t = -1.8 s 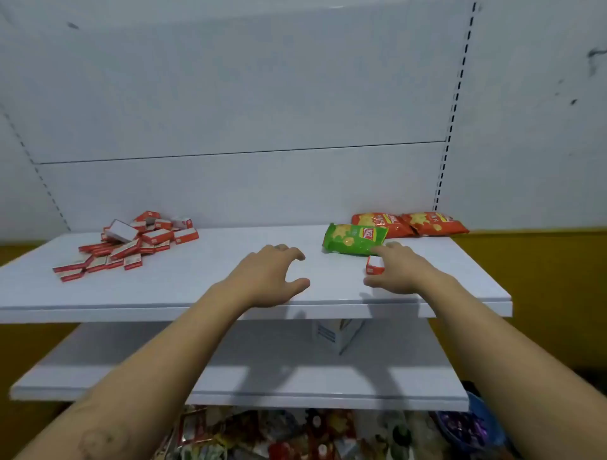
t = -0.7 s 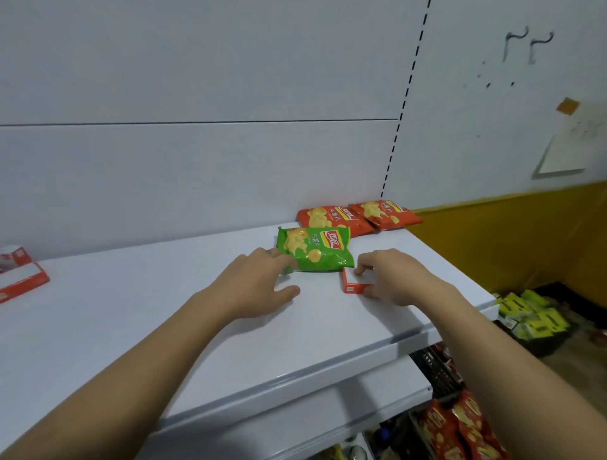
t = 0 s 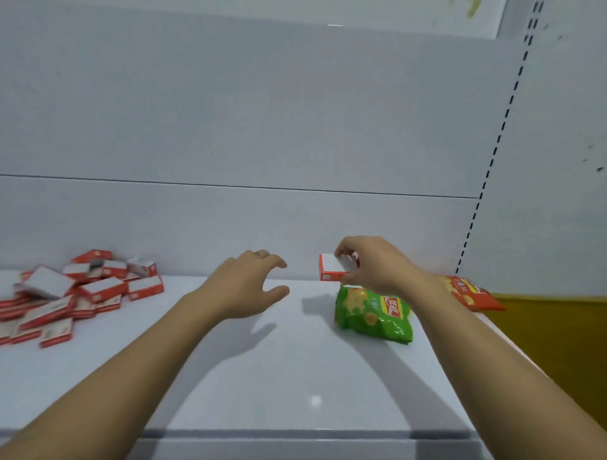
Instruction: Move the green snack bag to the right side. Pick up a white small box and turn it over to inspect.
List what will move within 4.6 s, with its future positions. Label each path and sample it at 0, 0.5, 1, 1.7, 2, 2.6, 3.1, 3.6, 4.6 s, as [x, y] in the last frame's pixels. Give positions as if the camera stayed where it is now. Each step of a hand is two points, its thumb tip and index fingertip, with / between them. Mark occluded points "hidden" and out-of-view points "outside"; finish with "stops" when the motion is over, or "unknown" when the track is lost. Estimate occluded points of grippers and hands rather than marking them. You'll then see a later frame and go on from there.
small white and red box: [335, 267] [198, 264] [150, 261] [207, 262] [206, 269] [176, 272] [171, 269] [170, 273] [217, 275]
left hand: [289, 285]/[288, 260] [140, 297]/[137, 266] [114, 282]/[119, 261] [187, 277]/[195, 250] [191, 288]/[193, 257] [183, 286]/[186, 260] [185, 283]/[183, 266] [181, 288]/[185, 258] [186, 291]/[186, 254]
right hand: [341, 278]/[335, 253] [207, 273]/[201, 247] [158, 270]/[157, 248] [210, 273]/[214, 251] [211, 280]/[213, 259] [181, 286]/[189, 264] [189, 289]/[178, 271] [189, 271]/[189, 272] [225, 285]/[225, 268]

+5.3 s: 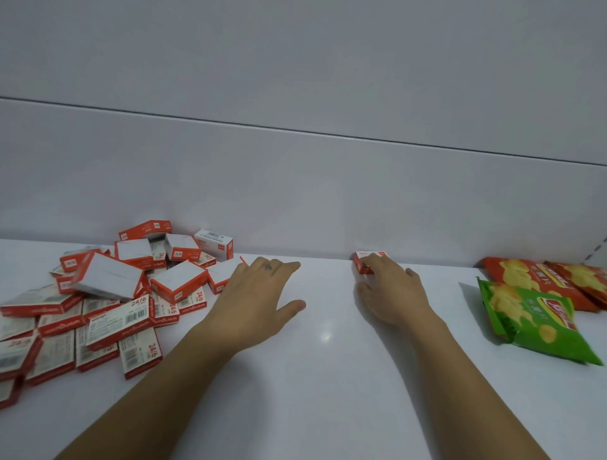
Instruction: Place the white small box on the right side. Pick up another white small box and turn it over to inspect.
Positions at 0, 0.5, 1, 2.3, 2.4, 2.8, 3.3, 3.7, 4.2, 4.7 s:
small white and red box: [224, 273] [224, 273] [224, 273] [320, 275] [319, 268] [318, 272] [312, 259] [311, 279] [296, 295] [318, 264]
left hand: [307, 292]/[301, 252] [290, 284]/[284, 250] [253, 267]/[243, 228] [303, 295]/[302, 242] [305, 294]/[304, 243] [296, 286]/[296, 263] [289, 262]/[291, 251] [294, 263]/[304, 248] [301, 264]/[295, 265] [314, 292]/[304, 250]
right hand: [364, 280]/[360, 261] [346, 273]/[345, 246] [254, 285]/[251, 248] [322, 291]/[323, 260] [319, 286]/[323, 258] [317, 282]/[318, 263] [342, 249]/[327, 253] [318, 273]/[317, 265] [308, 284]/[306, 283] [335, 263]/[326, 268]

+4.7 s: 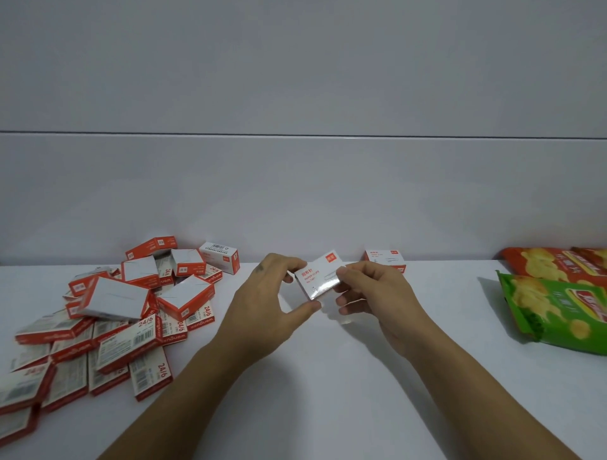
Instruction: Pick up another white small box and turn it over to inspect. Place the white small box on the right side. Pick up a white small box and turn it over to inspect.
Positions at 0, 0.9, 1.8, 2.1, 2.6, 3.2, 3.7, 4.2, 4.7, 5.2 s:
small white and red box: [321, 275] [360, 275] [423, 270] [420, 267] [419, 258] stops
flat white and red staple box: [128, 342] [128, 342] [128, 342] [128, 342] [128, 342] [128, 342] [128, 342] [128, 342] [128, 345] [238, 290]
left hand: [321, 302]/[308, 258] [341, 302]/[326, 260] [348, 329]/[342, 297] [343, 327]/[339, 299] [340, 326]/[335, 297] [317, 301]/[310, 274] [206, 318]/[197, 275] [93, 384]/[84, 328] [97, 377]/[94, 329] [191, 324]/[189, 276]
right hand: [341, 270]/[332, 276] [361, 280]/[356, 253] [420, 272]/[420, 261] [425, 281]/[415, 284] [427, 283]/[408, 271] [362, 276]/[366, 244] [240, 319]/[240, 272] [133, 372]/[130, 322] [134, 358]/[132, 330] [252, 308]/[244, 285]

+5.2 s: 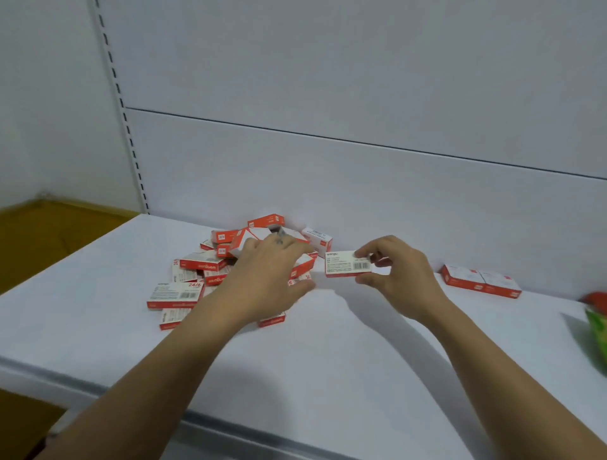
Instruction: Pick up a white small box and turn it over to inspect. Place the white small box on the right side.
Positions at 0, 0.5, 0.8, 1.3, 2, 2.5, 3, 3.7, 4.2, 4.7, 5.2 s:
flat white and red staple box: [347, 263] [395, 269] [386, 269] [386, 273] [387, 270] [394, 271] [385, 269] [403, 284] [403, 275] [412, 264] [415, 265]
left hand: [319, 275]/[318, 240] [388, 292]/[384, 242] [381, 282]/[378, 253] [391, 293]/[393, 263] [375, 280]/[379, 246] [377, 270]/[382, 246] [376, 280]/[378, 249] [375, 294]/[374, 267] [376, 289]/[374, 265] stops
right hand: [357, 280]/[357, 258] [401, 285]/[408, 263] [392, 286]/[396, 264] [379, 282]/[385, 268] [404, 277]/[391, 269] [396, 275]/[389, 273] [383, 288]/[394, 253] [407, 290]/[403, 278] [395, 285]/[396, 278] [398, 280]/[410, 261] [393, 278]/[410, 260]

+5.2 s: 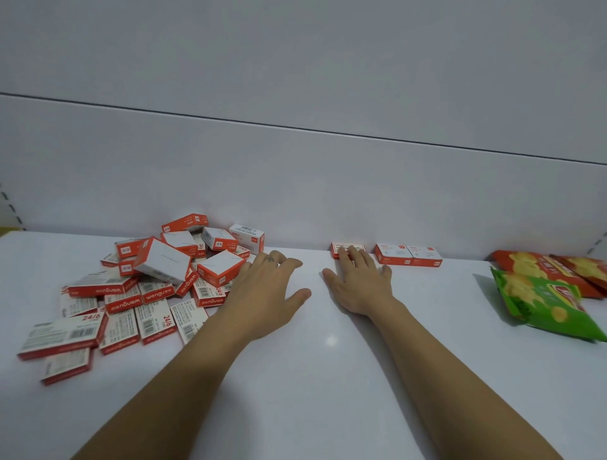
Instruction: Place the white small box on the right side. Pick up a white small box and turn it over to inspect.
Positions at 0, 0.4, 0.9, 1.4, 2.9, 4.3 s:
flat white and red staple box: [190, 320] [190, 320] [190, 320] [192, 322] [298, 267] [320, 267]
left hand: [312, 285]/[305, 253] [270, 274]/[264, 242] [167, 330]/[159, 275] [175, 325]/[166, 270] [291, 280]/[289, 246] [306, 278]/[297, 245]
right hand: [328, 267]/[342, 244] [288, 258]/[297, 224] [186, 325]/[198, 304] [178, 338]/[192, 317] [310, 280]/[306, 237] [332, 259]/[308, 252]

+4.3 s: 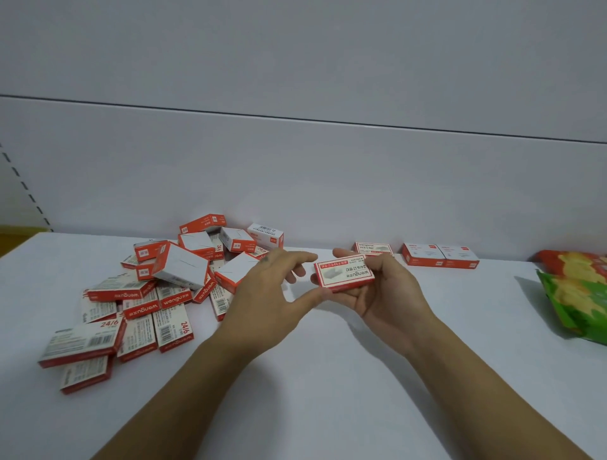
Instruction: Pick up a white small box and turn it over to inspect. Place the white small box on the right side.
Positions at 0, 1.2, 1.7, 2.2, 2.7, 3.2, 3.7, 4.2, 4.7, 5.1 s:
flat white and red staple box: [344, 272] [325, 284] [337, 281] [331, 264] [337, 252] stops
flat white and red staple box: [221, 301] [221, 301] [221, 301] [221, 301] [221, 301] [221, 301] [221, 301] [221, 301] [276, 307] [271, 294]
small white and red box: [236, 271] [236, 271] [236, 271] [236, 271] [236, 271] [236, 271] [236, 271] [236, 271] [254, 289] [236, 275]
left hand: [329, 285]/[318, 249] [302, 270]/[305, 256] [314, 286]/[312, 264] [309, 281]/[307, 259] [310, 285]/[310, 263] [301, 281]/[301, 259] [275, 281]/[269, 237] [222, 318]/[217, 273] [251, 317]/[249, 283] [258, 305]/[252, 267]
right hand: [357, 263]/[330, 255] [323, 301]/[323, 255] [337, 288]/[330, 271] [315, 290]/[326, 261] [314, 279]/[332, 247] [315, 266]/[331, 238] [274, 293]/[281, 254] [236, 333]/[236, 282] [268, 305]/[264, 291] [269, 310]/[264, 264]

